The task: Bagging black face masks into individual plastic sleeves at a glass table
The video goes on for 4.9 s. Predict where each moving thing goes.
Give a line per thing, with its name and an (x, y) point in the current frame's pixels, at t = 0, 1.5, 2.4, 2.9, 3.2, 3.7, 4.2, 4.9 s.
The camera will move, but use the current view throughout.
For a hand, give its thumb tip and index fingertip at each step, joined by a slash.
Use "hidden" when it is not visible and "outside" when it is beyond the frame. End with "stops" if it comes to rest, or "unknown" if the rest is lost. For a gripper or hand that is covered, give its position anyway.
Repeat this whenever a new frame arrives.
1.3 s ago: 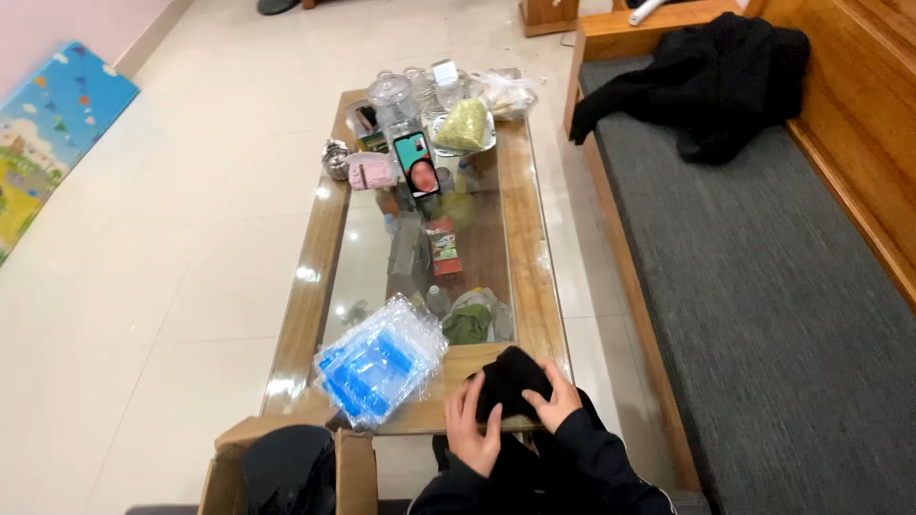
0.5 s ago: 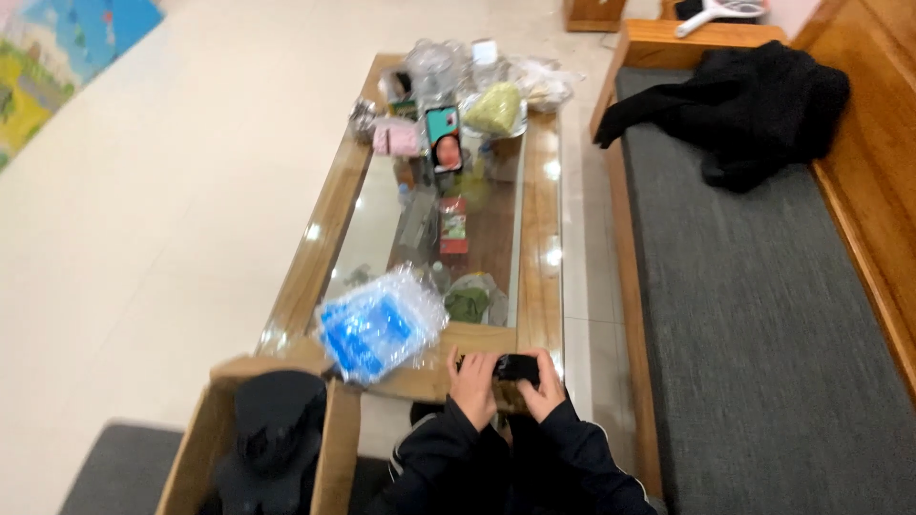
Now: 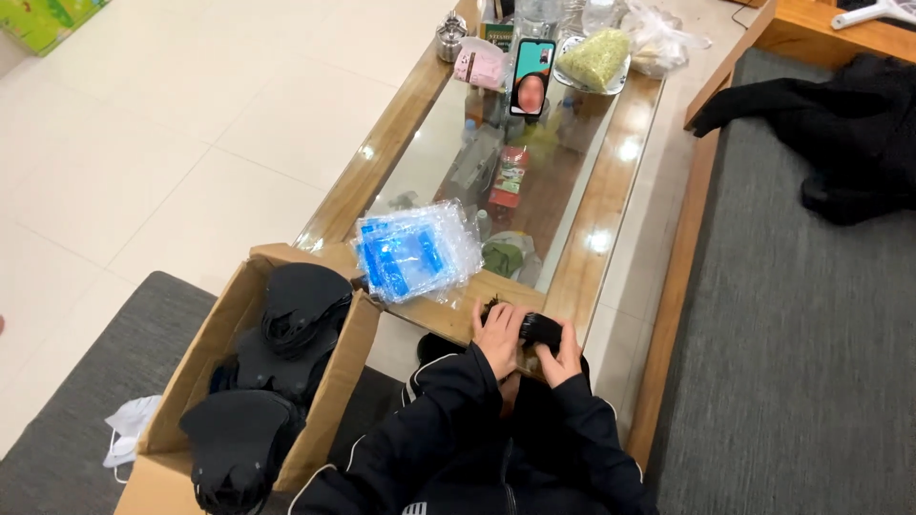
stack of black face masks: (530, 326) (538, 334) (549, 334) (581, 337) (545, 342) (544, 339) (552, 336) (543, 348)
clear plastic sleeve with blue print: (419, 252) (417, 247) (475, 294) (498, 316) (498, 308) (502, 290) (514, 288) (517, 312)
left hand: (511, 341)/(531, 310) (435, 287)/(429, 252) (490, 330)/(507, 311) (522, 341)/(507, 328) (505, 331)/(504, 331) (510, 326)/(510, 329) (535, 346)/(529, 342) (520, 336)/(516, 315)
right hand: (539, 340)/(547, 320) (548, 336)/(546, 330) (551, 376)/(552, 335) (580, 340)/(596, 337) (543, 341)/(559, 331) (539, 341)/(558, 325) (541, 338)/(555, 323) (562, 320)/(565, 326)

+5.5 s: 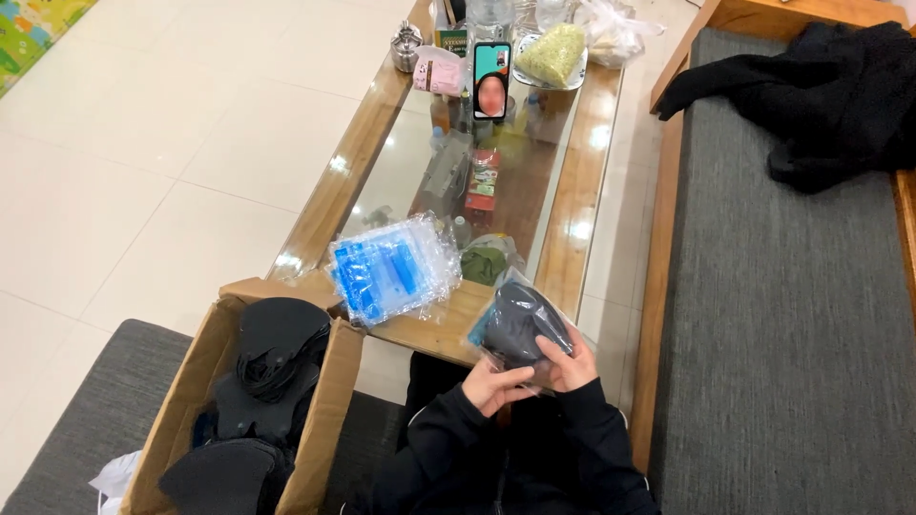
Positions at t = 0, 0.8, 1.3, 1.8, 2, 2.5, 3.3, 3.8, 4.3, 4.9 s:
stack of black face masks: (522, 326) (508, 344) (530, 342) (599, 330) (721, 369) hidden hidden hidden hidden (747, 410)
clear plastic sleeve with blue print: (522, 323) (513, 341) (532, 339) (605, 328) (729, 371) hidden hidden hidden hidden (748, 408)
stack of black face masks: (281, 343) (281, 343) (281, 343) (281, 343) (281, 343) (281, 343) (286, 329) (283, 326) (305, 308) (505, 338)
left hand: (535, 372)/(529, 343) (492, 332)/(497, 321) (509, 355)/(503, 320) (501, 355)/(493, 321) (479, 362)/(474, 334) (431, 378)/(433, 359) (250, 322)/(206, 321) (259, 321)/(219, 307) (276, 334)/(267, 319) (490, 351)/(501, 327)
right hand: (530, 341)/(548, 317) (519, 356)/(566, 323) (527, 358)/(540, 332) (598, 340)/(621, 338) (718, 370)/(726, 385) unknown

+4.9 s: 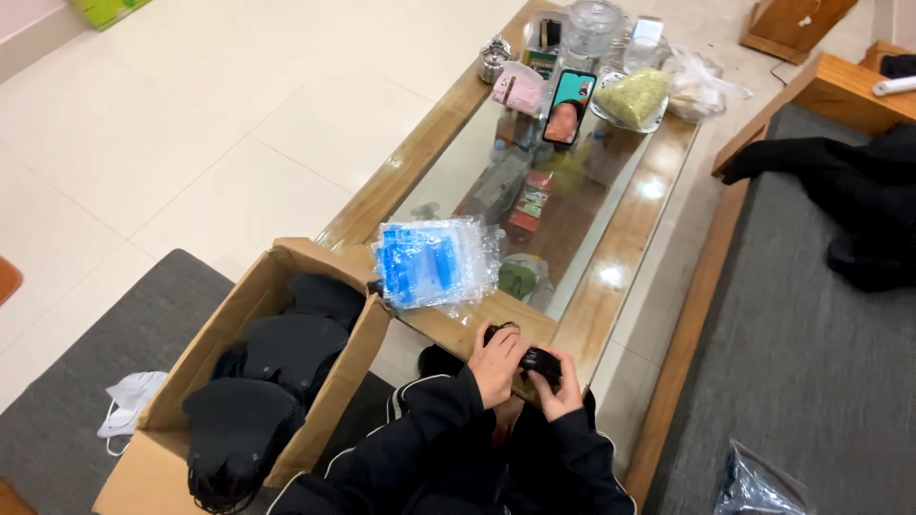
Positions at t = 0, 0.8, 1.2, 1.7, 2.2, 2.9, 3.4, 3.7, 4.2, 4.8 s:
stack of black face masks: (530, 358) (539, 354) (524, 354) (512, 344) (507, 346) (474, 341) (480, 346) (487, 345) (496, 346) (495, 348)
black face mask: hidden hidden hidden hidden (530, 338) (563, 349) (566, 343) (566, 341) (575, 338) (575, 338)
left hand: (516, 366)/(532, 345) (526, 375)/(525, 322) (534, 371)/(537, 356) (524, 354)/(525, 343) (524, 366)/(522, 349) (489, 353)/(480, 348) (497, 360)/(489, 356) (507, 360)/(491, 350) (513, 362)/(498, 346) (519, 363)/(501, 344)
right hand: (531, 369)/(543, 350) (542, 367)/(554, 355) (543, 366)/(552, 345) (543, 368)/(565, 338) (540, 367)/(543, 357) (574, 365)/(588, 364) (560, 368)/(575, 352) (559, 365)/(575, 349) (547, 358)/(548, 343) (527, 365)/(535, 357)

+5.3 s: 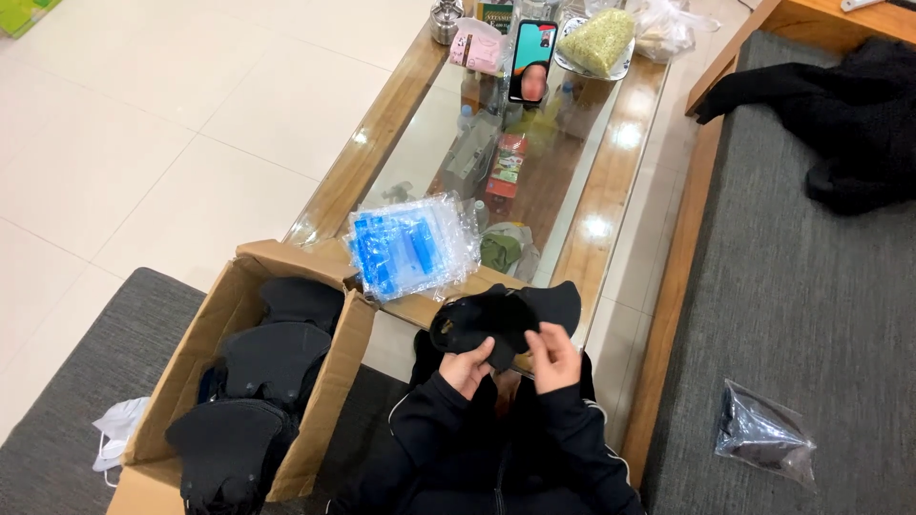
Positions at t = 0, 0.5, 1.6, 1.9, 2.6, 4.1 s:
stack of black face masks: (474, 326) (463, 323) (464, 328) (471, 332) (486, 343) (452, 325)
black face mask: (507, 320) (550, 308) (557, 309) (557, 309) (557, 309) hidden
left hand: (496, 338)/(482, 323) (479, 334)/(468, 325) (477, 342)/(473, 325) (485, 347)/(485, 332) (505, 359)/(499, 333) (468, 336)/(459, 324)
right hand: (529, 334)/(537, 326) (566, 324)/(571, 328) (703, 410)/(632, 356) (570, 341)/(558, 321) (519, 330)/(528, 298) (556, 331)/(559, 332)

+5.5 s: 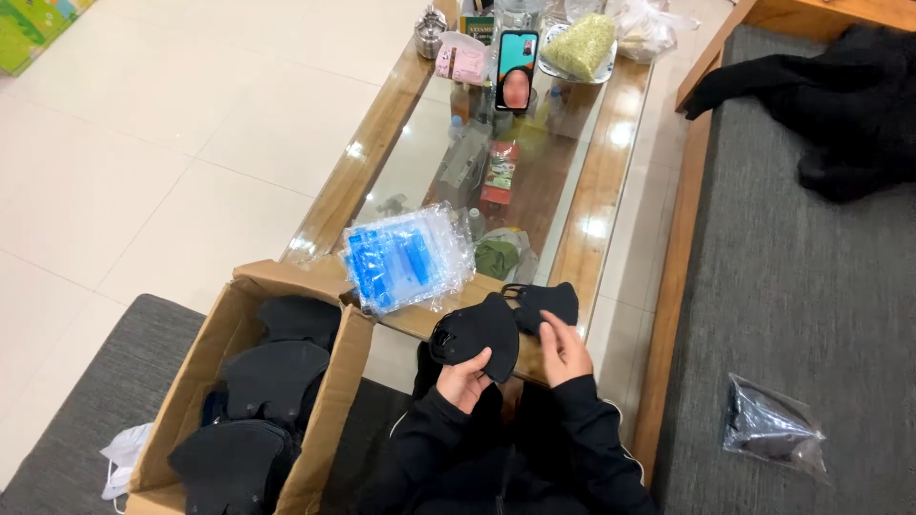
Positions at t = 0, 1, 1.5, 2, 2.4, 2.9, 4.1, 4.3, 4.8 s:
stack of black face masks: (475, 338) (480, 339) (475, 338) (455, 335) (458, 335) (465, 339) (483, 341) (483, 344) (476, 340)
black face mask: hidden hidden (495, 330) (524, 310) (547, 307) stops
left hand: (491, 352)/(480, 333) (502, 349)/(479, 331) (504, 355)/(477, 332) (468, 350)/(458, 334) (471, 350)/(462, 335) (477, 354)/(469, 337) (496, 357)/(494, 339) (495, 358)/(493, 342) (494, 353)/(484, 335)
right hand: (543, 325)/(543, 313) (518, 342)/(522, 310) (512, 345)/(512, 337) (540, 322)/(548, 320) (558, 318)/(569, 318) (563, 322)/(576, 318) (509, 349)/(522, 319) stops

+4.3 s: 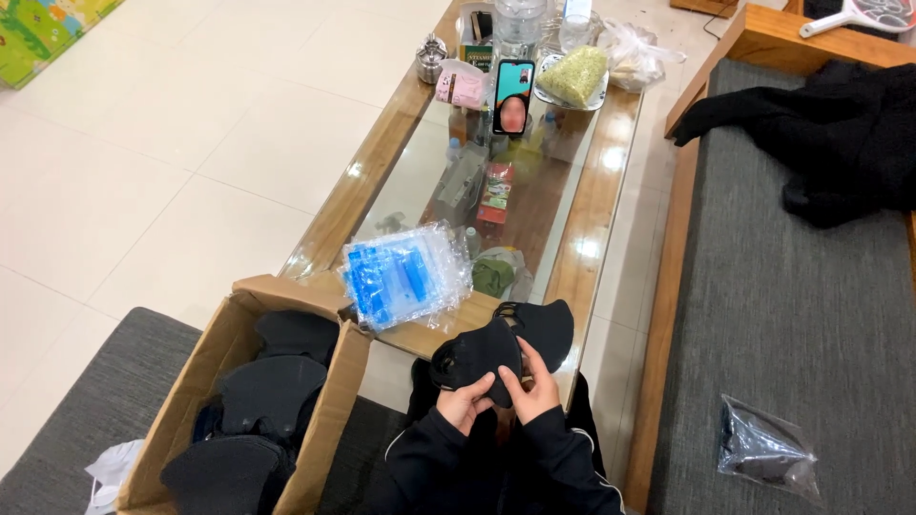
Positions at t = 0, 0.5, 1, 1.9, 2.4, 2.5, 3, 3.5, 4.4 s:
stack of black face masks: (479, 360) (472, 356) (469, 354) (465, 340) (466, 340) (467, 340) (480, 327) (478, 337) (465, 334)
black face mask: hidden hidden (492, 346) (544, 329) (545, 328) (545, 329) (555, 327) stops
left hand: (492, 375)/(490, 359) (490, 369)/(480, 351) (490, 368)/(481, 348) (480, 347)/(472, 342) (483, 346)/(472, 346) (483, 343)/(469, 341) (502, 338)/(483, 324) (499, 347)/(478, 339) (485, 342)/(479, 338)
right hand: (502, 369)/(517, 338) (508, 369)/(515, 340) (504, 370)/(508, 361) (554, 343)/(558, 344) (547, 336)/(557, 319) (548, 333)/(556, 315) (534, 331)/(533, 320) (513, 349)/(517, 321) (534, 347)/(541, 343)

